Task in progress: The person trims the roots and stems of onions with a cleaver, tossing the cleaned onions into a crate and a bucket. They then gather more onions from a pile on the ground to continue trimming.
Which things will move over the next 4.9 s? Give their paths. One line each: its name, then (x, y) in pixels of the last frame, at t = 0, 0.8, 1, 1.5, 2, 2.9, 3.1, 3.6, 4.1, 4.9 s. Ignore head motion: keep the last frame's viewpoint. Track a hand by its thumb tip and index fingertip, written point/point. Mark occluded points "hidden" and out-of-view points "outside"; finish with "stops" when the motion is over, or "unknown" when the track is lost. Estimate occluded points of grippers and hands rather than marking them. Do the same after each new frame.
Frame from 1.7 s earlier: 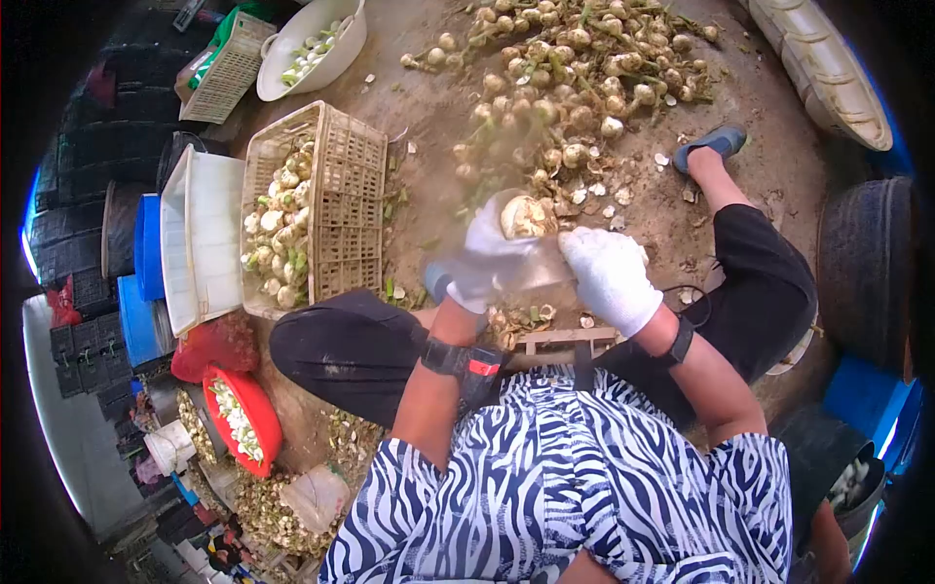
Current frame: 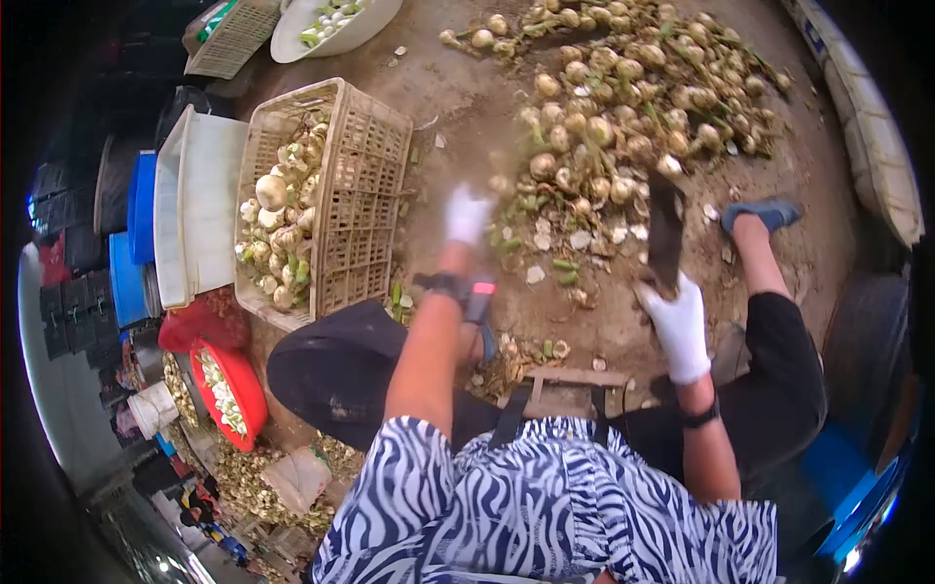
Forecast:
steel cleaver: (665, 234) (687, 243) (615, 290) (564, 312) (602, 258) (646, 233) (658, 235) (642, 286) (640, 263) (593, 273)
pale onion with green stem: hidden (622, 266) (594, 279) (566, 294) (525, 288) hidden hidden hidden hidden hidden
pale onion with green stem: hidden hidden hidden hidden hidden hidden (605, 244) (603, 272) (577, 332) (461, 258)
left hand: (485, 195)/(478, 189) (632, 292)/(615, 231) (623, 309)/(608, 247) (569, 330)/(565, 283) (529, 281)/(532, 260) (536, 185)/(517, 172) (612, 244)/(591, 216) (621, 302)/(608, 252) (590, 346)/(578, 296) (452, 260)/(457, 227)
right hand: (641, 286)/(642, 275) (653, 277)/(645, 262) (646, 317)/(650, 291) (635, 307)/(633, 301) (612, 306)/(613, 285) (631, 271)/(633, 263) (630, 262)/(633, 251) (652, 309)/(658, 288) (654, 285)/(652, 282) (608, 307)/(607, 299)

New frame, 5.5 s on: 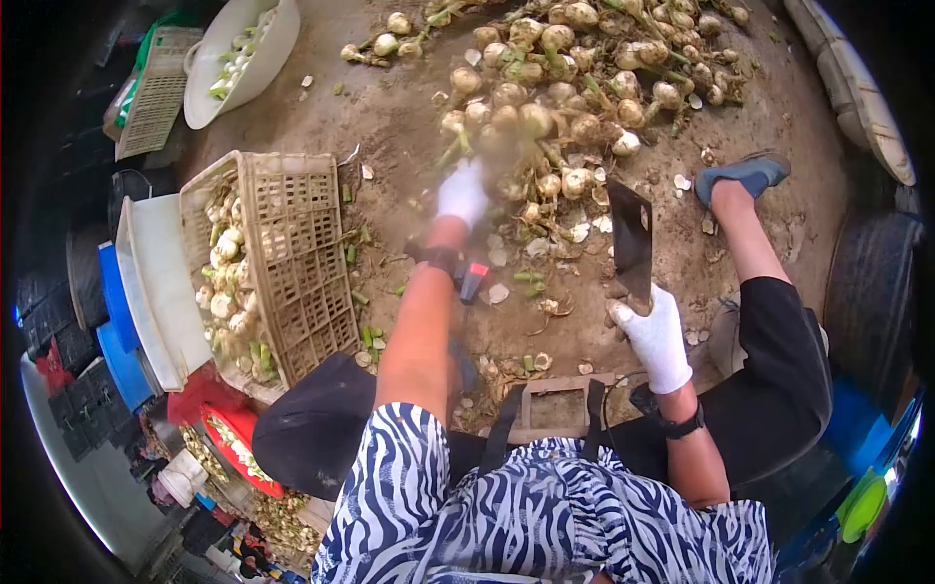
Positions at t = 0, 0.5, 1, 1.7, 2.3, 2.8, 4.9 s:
steel cleaver: (631, 245) (517, 344) (514, 359) (562, 308) (659, 233) (609, 279) (725, 226)
pale onion with green stem: hidden (543, 291) (508, 369) (470, 369) hidden hidden hidden
left hand: (488, 193)/(478, 168) (549, 317)/(537, 262) (526, 400)/(507, 349) (461, 365)/(474, 338) (486, 222)/(491, 197) (530, 245)/(510, 216) (502, 223)/(502, 190)
right hand: (612, 305)/(612, 291) (594, 356)/(584, 342) (586, 344)/(581, 340) (578, 352)/(581, 328) (624, 299)/(624, 288) (612, 299)/(616, 276) (670, 279)/(673, 264)

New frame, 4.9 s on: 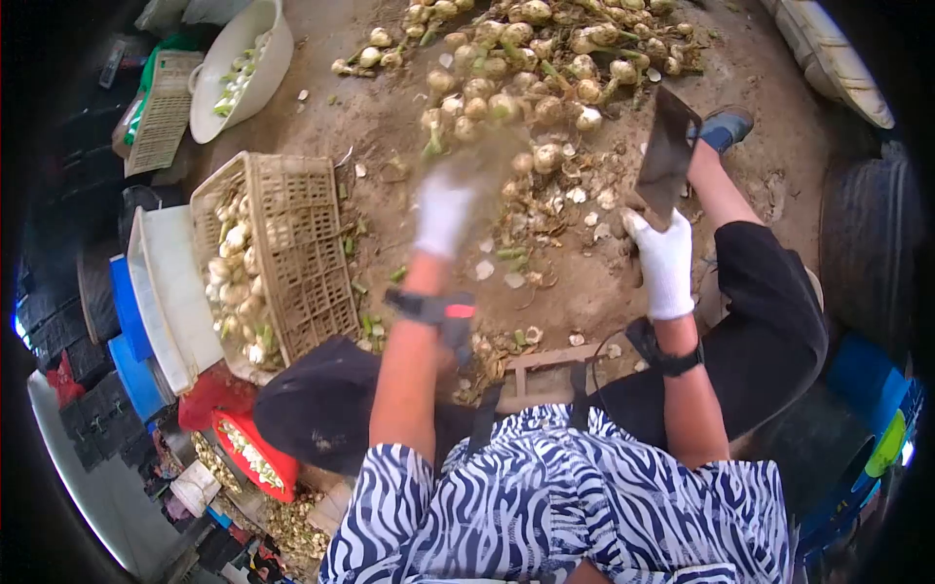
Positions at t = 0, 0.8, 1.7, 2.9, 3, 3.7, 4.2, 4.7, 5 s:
steel cleaver: (666, 158) (491, 288) (508, 266) (583, 204) (601, 186) (607, 181) (483, 338) (538, 239) (536, 269)
large pale onion with green stem: hidden (516, 241) (469, 296) (223, 300) hidden hidden hidden hidden hidden
pale onion with green stem: hidden hidden hidden hidden hidden (558, 240) (503, 290) (447, 291) (437, 299)
left hand: (469, 189)/(468, 162) (528, 263)/(508, 212) (493, 315)/(451, 262) (274, 294)/(284, 262) (415, 240)/(423, 229) (556, 265)/(546, 219) (517, 309)/(503, 270) (472, 307)/(450, 270) (403, 296)/(409, 279)
right hand: (623, 214)/(625, 201) (567, 290)/(559, 279) (566, 281)/(556, 269) (570, 258)/(568, 256) (583, 240)/(581, 235) (571, 227)/(571, 215) (558, 327)/(555, 320) (550, 275)/(548, 247) (542, 287)/(542, 270)

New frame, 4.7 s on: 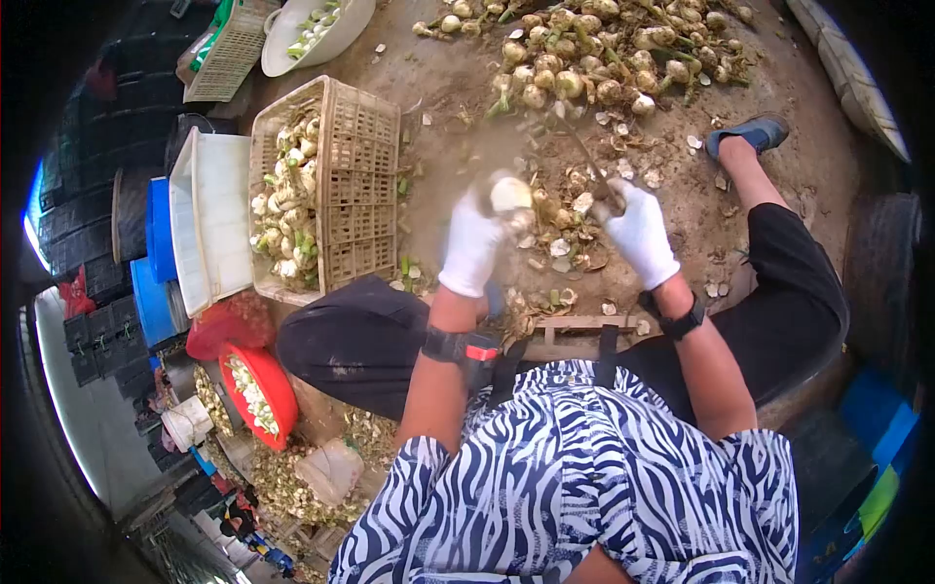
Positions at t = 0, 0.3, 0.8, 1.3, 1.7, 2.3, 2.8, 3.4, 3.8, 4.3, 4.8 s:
steel cleaver: (595, 172) (585, 214) (646, 143) (640, 153) (537, 238) (524, 236) (583, 196) (638, 149) (721, 188) (828, 269) (894, 355)
pale onion with green stem: (510, 196) (495, 211) hidden hidden hidden hidden hidden hidden hidden hidden hidden
pale onion with green stem: hidden hidden hidden (588, 194) (556, 198) (537, 208) (511, 207) hidden hidden hidden hidden
small pale onion: hidden hidden hidden hidden hidden hidden hidden hidden (654, 128) (766, 205) hidden
left hand: (530, 213)/(516, 178) (464, 201)/(472, 188) (558, 218)/(559, 214) (602, 211)/(582, 176) (566, 219)/(553, 182) (551, 233)/(535, 198) (525, 211)/(518, 193) (553, 189)/(540, 185) (658, 147)/(658, 119) (770, 217)/(783, 162) (265, 304)/(248, 277)
right hand: (602, 205)/(603, 183) (589, 230)/(591, 218) (630, 188)/(631, 182) (606, 189)/(604, 182) (602, 240)/(596, 224) (597, 233)/(585, 217) (584, 221)/(585, 202) (622, 193)/(623, 190) (624, 207)/(625, 207) (605, 191)/(607, 189) (862, 380)/(862, 367)

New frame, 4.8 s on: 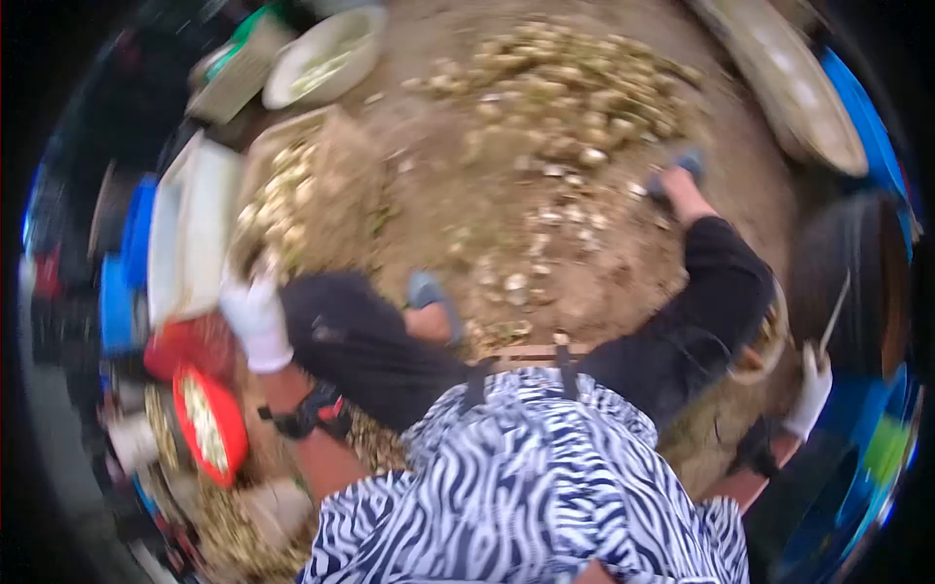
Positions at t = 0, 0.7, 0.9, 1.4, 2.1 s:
left hand: (268, 254)/(257, 232) (366, 286)/(369, 277) (422, 261)/(423, 263) (362, 227)/(357, 208) (290, 223)/(270, 207)
right hand: (806, 344)/(804, 338) (756, 225)/(776, 186) (642, 211)/(650, 177) (580, 179)/(586, 163) (575, 215)/(576, 199)

